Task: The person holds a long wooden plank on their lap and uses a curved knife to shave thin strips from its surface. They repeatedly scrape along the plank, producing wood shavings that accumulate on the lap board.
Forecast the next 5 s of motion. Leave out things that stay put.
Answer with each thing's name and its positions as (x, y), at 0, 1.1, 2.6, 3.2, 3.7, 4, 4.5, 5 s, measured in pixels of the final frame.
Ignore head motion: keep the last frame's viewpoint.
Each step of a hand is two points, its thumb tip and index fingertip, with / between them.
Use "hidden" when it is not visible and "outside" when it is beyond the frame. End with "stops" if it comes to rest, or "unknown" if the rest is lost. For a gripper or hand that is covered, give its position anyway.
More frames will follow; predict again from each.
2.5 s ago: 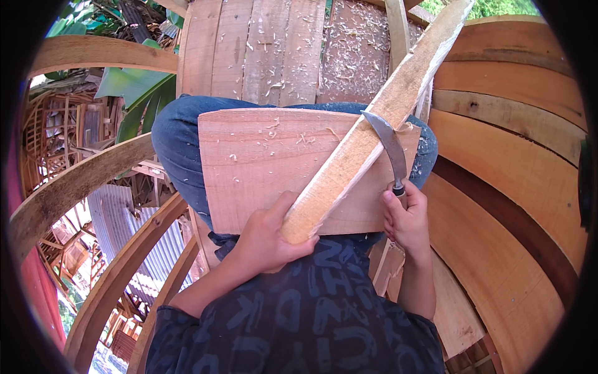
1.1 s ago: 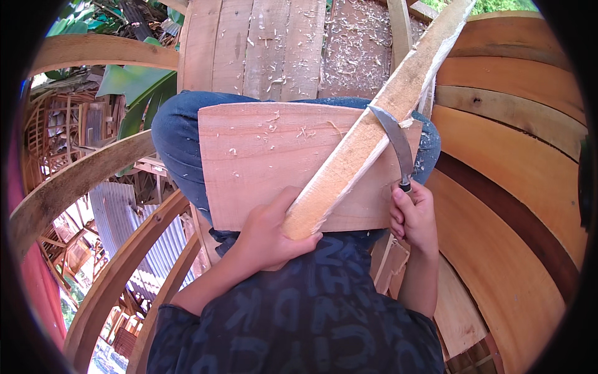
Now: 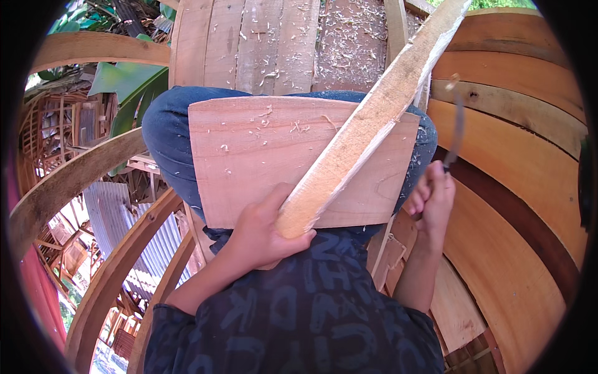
long pale wooden plank: (377, 114) (367, 128) (368, 118) (368, 115) (371, 109) stops
curved knife: (457, 138) (344, 199) (408, 134) (359, 170) (400, 127) (402, 124) (389, 133) (381, 137)
right hand: (437, 167)/(430, 180) (347, 220)/(362, 218) (403, 148)/(424, 171) (356, 181)/(392, 187) (396, 137)/(426, 155) (397, 132)/(426, 151) (378, 163)/(395, 171) (381, 156)/(397, 170)

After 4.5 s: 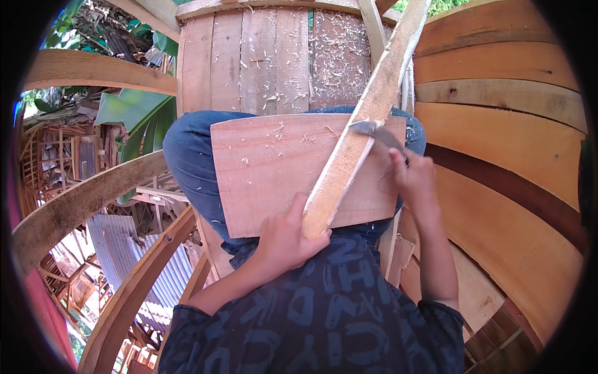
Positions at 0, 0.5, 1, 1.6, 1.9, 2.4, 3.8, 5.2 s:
long pale wooden plank: (370, 116) (368, 120) (362, 124) (363, 124) (359, 129) (357, 130) (359, 132) (365, 127)
curved knife: (383, 137) (377, 141) (388, 126) (389, 127) (391, 134) (360, 170) (359, 175) (472, 112)
right hand: (377, 163)/(393, 170) (379, 157)/(395, 169) (381, 149)/(390, 156) (392, 143)/(399, 152) (395, 166)/(399, 180) (378, 192)/(379, 194) (384, 184)/(385, 181) (450, 122)/(450, 135)

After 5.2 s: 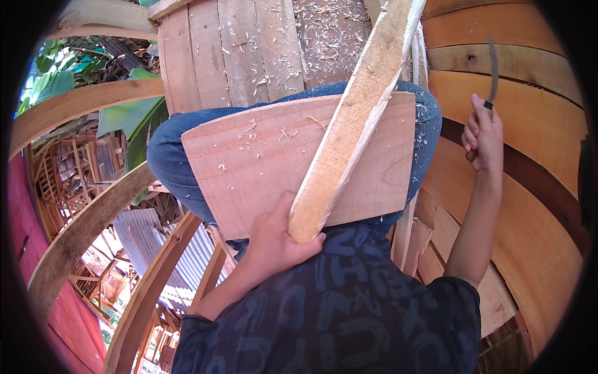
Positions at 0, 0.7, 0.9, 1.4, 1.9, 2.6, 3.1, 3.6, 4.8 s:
long pale wooden plank: (361, 107) (357, 102) (353, 101) (353, 102) (345, 112) (343, 119) (341, 119) (344, 105) (353, 80)
curved knife: (493, 86) (431, 148) (360, 175) (371, 153) (333, 196) (330, 207) (369, 158) (349, 158) (380, 112)
left hand: (322, 237)/(306, 201) (318, 246)/(308, 200) (315, 247)/(306, 198) (313, 242)/(305, 202) (311, 242)/(301, 203) (309, 244)/(303, 202) (310, 243)/(303, 191) (310, 238)/(303, 198) (310, 230)/(303, 188)
right hand: (467, 97)/(467, 113) (400, 180)/(403, 187) (364, 202)/(376, 197) (383, 160)/(404, 178) (333, 211)/(371, 213) (332, 216)/(374, 212) (379, 157)/(409, 171) (346, 170)/(388, 176) (376, 126)/(414, 141)

